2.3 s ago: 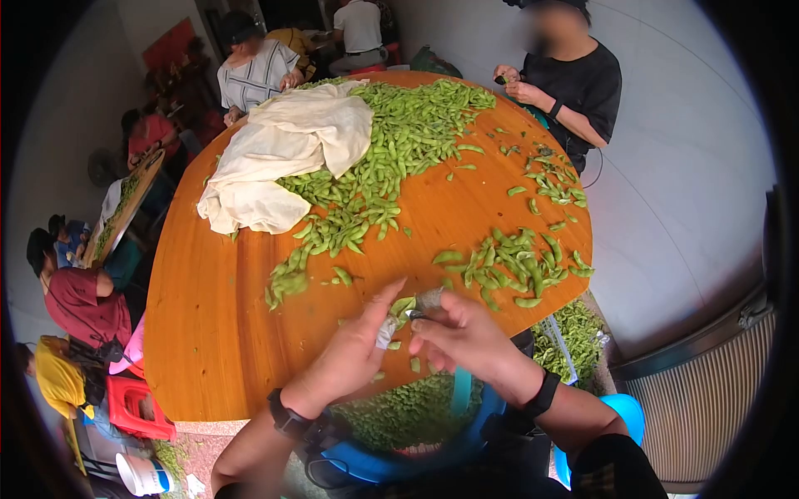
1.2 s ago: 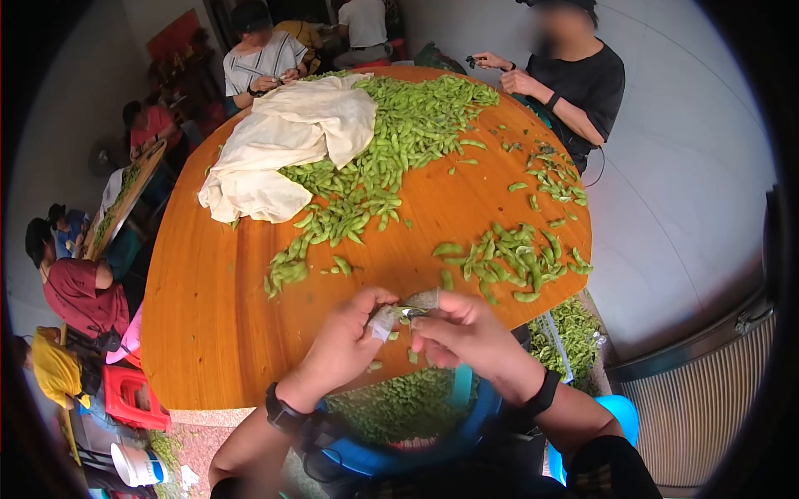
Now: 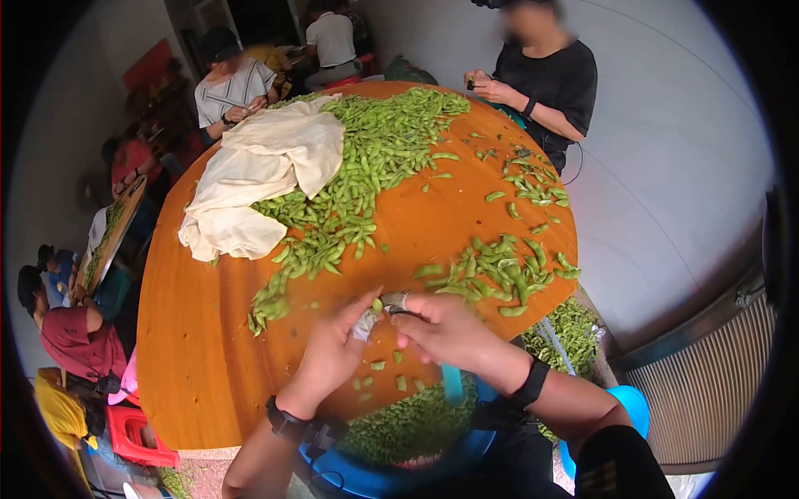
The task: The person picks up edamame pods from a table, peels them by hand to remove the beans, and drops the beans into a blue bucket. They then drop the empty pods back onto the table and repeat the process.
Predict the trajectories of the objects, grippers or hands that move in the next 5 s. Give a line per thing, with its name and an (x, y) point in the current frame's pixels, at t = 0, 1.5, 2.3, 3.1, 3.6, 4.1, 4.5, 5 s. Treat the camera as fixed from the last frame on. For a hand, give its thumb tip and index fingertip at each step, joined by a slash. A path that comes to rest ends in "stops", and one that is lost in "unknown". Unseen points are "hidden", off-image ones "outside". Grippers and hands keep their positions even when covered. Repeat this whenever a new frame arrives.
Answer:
metal peeling tool with teal handle: (424, 332) (417, 323) (412, 331) (427, 348) (446, 345) (470, 322) (473, 320) (543, 328)
green edamame pod: (377, 306) (382, 312) (387, 307) (389, 326) (405, 350) (405, 359) stops
left hand: (365, 330)/(380, 291) (362, 323)/(366, 300) (363, 332)/(376, 314) (386, 352)/(392, 348) (340, 379)/(348, 373) (323, 337)/(323, 331) (302, 312)/(301, 304) (355, 311)/(344, 283)
right hand: (396, 322)/(382, 320) (391, 317)/(386, 315) (387, 331)/(394, 333) (400, 353)/(417, 349) (419, 350)/(437, 354) (444, 319)/(445, 328) (449, 314)/(446, 323) (528, 306)/(523, 320)

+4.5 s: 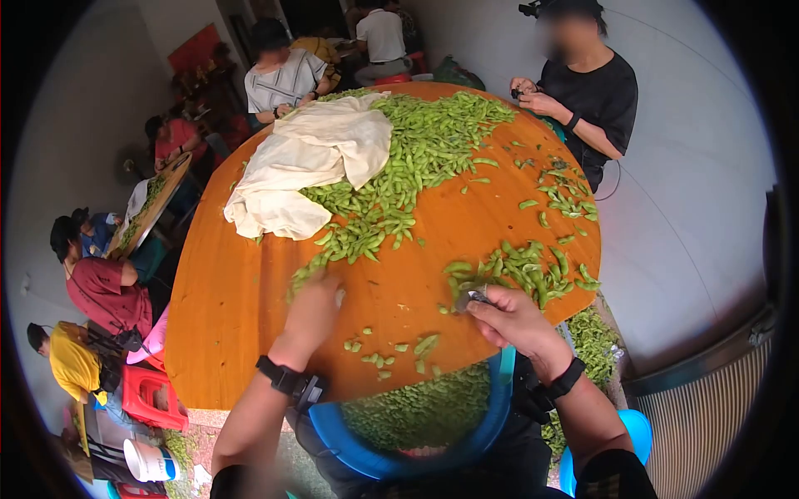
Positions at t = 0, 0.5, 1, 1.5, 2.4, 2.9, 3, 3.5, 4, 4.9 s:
metal peeling tool with teal handle: (492, 314) (555, 332) (593, 366) (558, 411) (550, 407) (554, 408) (557, 406) (550, 387) (542, 397) (477, 359)
heap of empty edamame pods: (527, 272) (527, 272) (569, 267) hidden hidden hidden hidden hidden hidden hidden
left hand: (338, 291)/(338, 284) (386, 296)/(380, 269) (568, 307)/(555, 262) (467, 351)/(461, 329) (346, 339)/(349, 330) (340, 340)/(343, 331) (323, 340)/(326, 327) (266, 420)/(265, 413) (411, 342)/(414, 331) (439, 359)/(444, 343)
right hand: (471, 306)/(467, 315) (544, 309)/(538, 321) (591, 343)/(591, 359) (553, 400)/(549, 404) (542, 400)/(539, 403) (549, 397)/(544, 399) (551, 397)/(547, 399) (545, 383)/(539, 388) (530, 398)/(527, 399) (453, 363)/(459, 354)

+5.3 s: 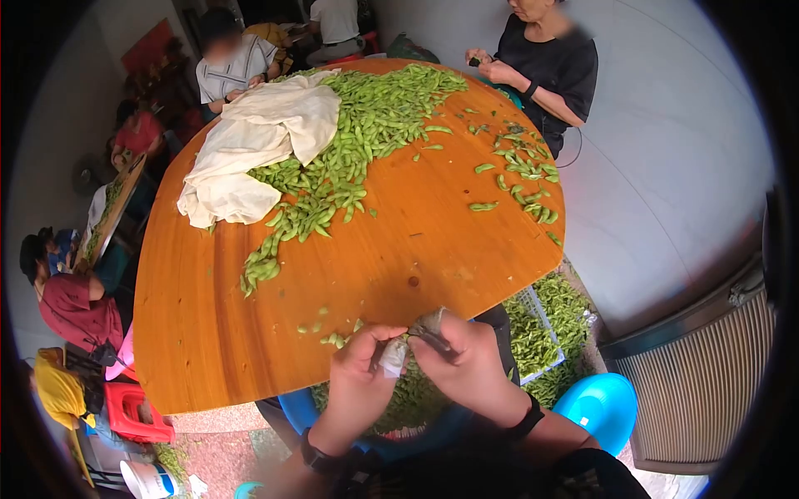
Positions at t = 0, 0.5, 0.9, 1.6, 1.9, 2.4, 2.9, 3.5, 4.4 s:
metal peeling tool with teal handle: (434, 339) (506, 322) (527, 336) (417, 300) (418, 296) (400, 293) (395, 287) (463, 270) (378, 290)
small edamame pod piece: (407, 337) (484, 320) hidden hidden hidden hidden hidden hidden hidden
green edamame pod: hidden hidden hidden (370, 275) (374, 272) (358, 263) (355, 264) (418, 256) hidden
left hand: (396, 352)/(398, 335) (337, 347)/(337, 325) (291, 304)/(289, 291) (354, 301)/(373, 261) (356, 289)/(380, 253) (347, 269)/(362, 250) (343, 271)/(347, 254) (284, 277)/(272, 280) (334, 273)/(324, 263)
right hand: (412, 342)/(423, 341) (486, 322)/(494, 332) (524, 341)/(521, 334) (392, 286)/(382, 293) (391, 283)/(382, 288) (375, 266)/(366, 272) (368, 272)/(355, 271) (442, 242)/(436, 245) (372, 294)/(378, 286)

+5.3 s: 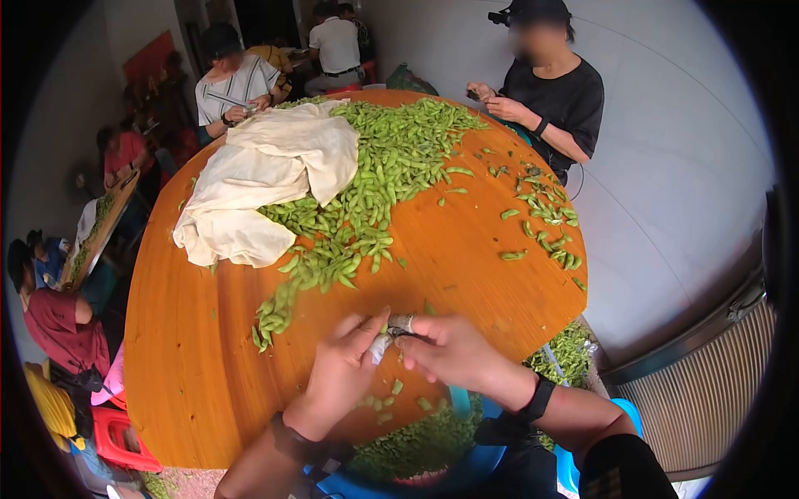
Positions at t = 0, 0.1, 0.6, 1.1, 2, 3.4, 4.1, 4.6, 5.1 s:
metal peeling tool with teal handle: (432, 352) (430, 351) (429, 348) (440, 351) (429, 339) (428, 322) (449, 292) (436, 319) (458, 322)
green edamame pod: (383, 328) (383, 328) (381, 331) (388, 333) (391, 332) (415, 312) hidden hidden hidden
left hand: (376, 344)/(388, 312) (375, 346)/(386, 314) (379, 342)/(382, 325) (375, 341)/(376, 328) (382, 342)/(385, 313) (359, 342)/(372, 332) (335, 318)/(339, 306) (336, 296)/(345, 285) (370, 311)/(387, 287)
right hand: (403, 342)/(394, 346) (402, 344)/(392, 348) (395, 340)/(384, 340) (406, 341)/(394, 339) (395, 344)/(406, 340) (424, 321)/(428, 315) (442, 299)/(453, 289) (440, 324)/(442, 315) (427, 312)/(416, 315)

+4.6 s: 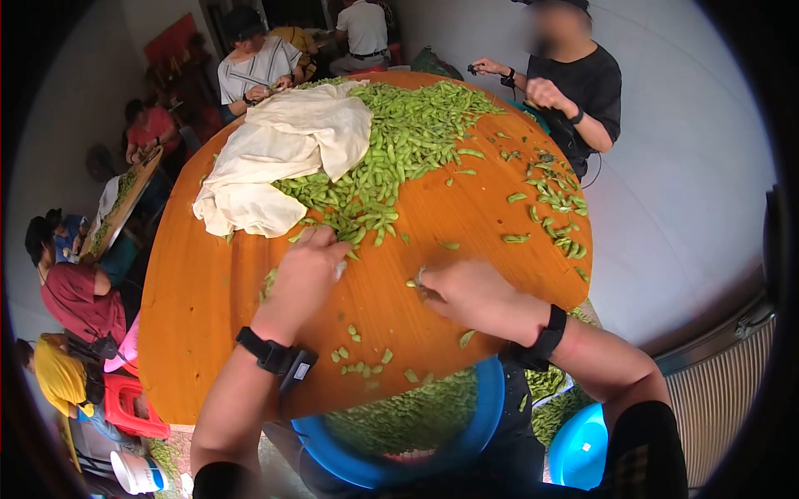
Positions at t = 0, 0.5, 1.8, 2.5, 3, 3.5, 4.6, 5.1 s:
metal peeling tool with teal handle: (429, 293) (446, 296) (434, 304) (423, 313) (417, 320) (413, 333) (451, 392) (446, 408)
green edamame pod: hidden (383, 261) (397, 282) (391, 295) (391, 301) (454, 282) stops
left hand: (336, 265)/(345, 255) (366, 281)/(383, 259) (380, 303)/(395, 261) (383, 301)/(390, 288) (379, 311)/(381, 300) (376, 325)/(380, 308) (409, 397)/(406, 342) (403, 407)/(408, 372)
right hand: (432, 299)/(436, 290) (416, 284)/(407, 287) (405, 295)/(397, 297) (403, 310)/(392, 305) (400, 325)/(388, 318) (398, 335)/(387, 329) (433, 397)/(426, 387) (435, 415)/(431, 400)

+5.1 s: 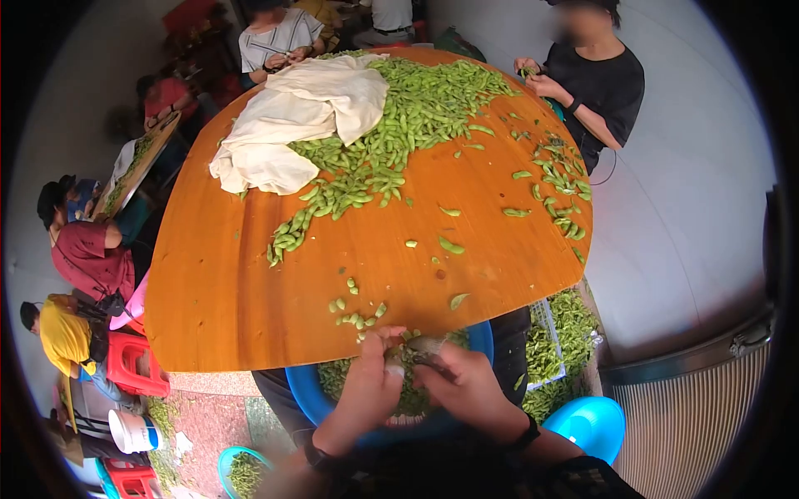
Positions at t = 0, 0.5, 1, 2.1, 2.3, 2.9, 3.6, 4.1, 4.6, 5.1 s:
metal peeling tool with teal handle: (431, 364) (436, 366) (432, 372) (540, 356) (538, 363) (530, 370) (517, 374) (492, 352) (440, 302) (431, 312)
small edamame pod piece: (402, 353) (403, 373) (409, 380) hidden hidden hidden hidden hidden hidden hidden
left hand: (390, 360)/(398, 324) (407, 383)/(405, 361) (402, 392)/(401, 376) (426, 293)/(426, 286) (436, 263)/(437, 255) (483, 256)/(471, 205) (395, 182)/(398, 173) (355, 218)/(361, 208) (384, 273)/(403, 246) (389, 285)/(407, 266)
right hand: (419, 369)/(417, 355) (417, 373)/(417, 362) (415, 380)/(419, 383) (534, 360)/(538, 355) (530, 366)/(534, 356) (524, 373)/(527, 365) (511, 376)/(512, 373) (482, 362)/(473, 344) (417, 279)/(402, 278) (411, 296)/(398, 294)

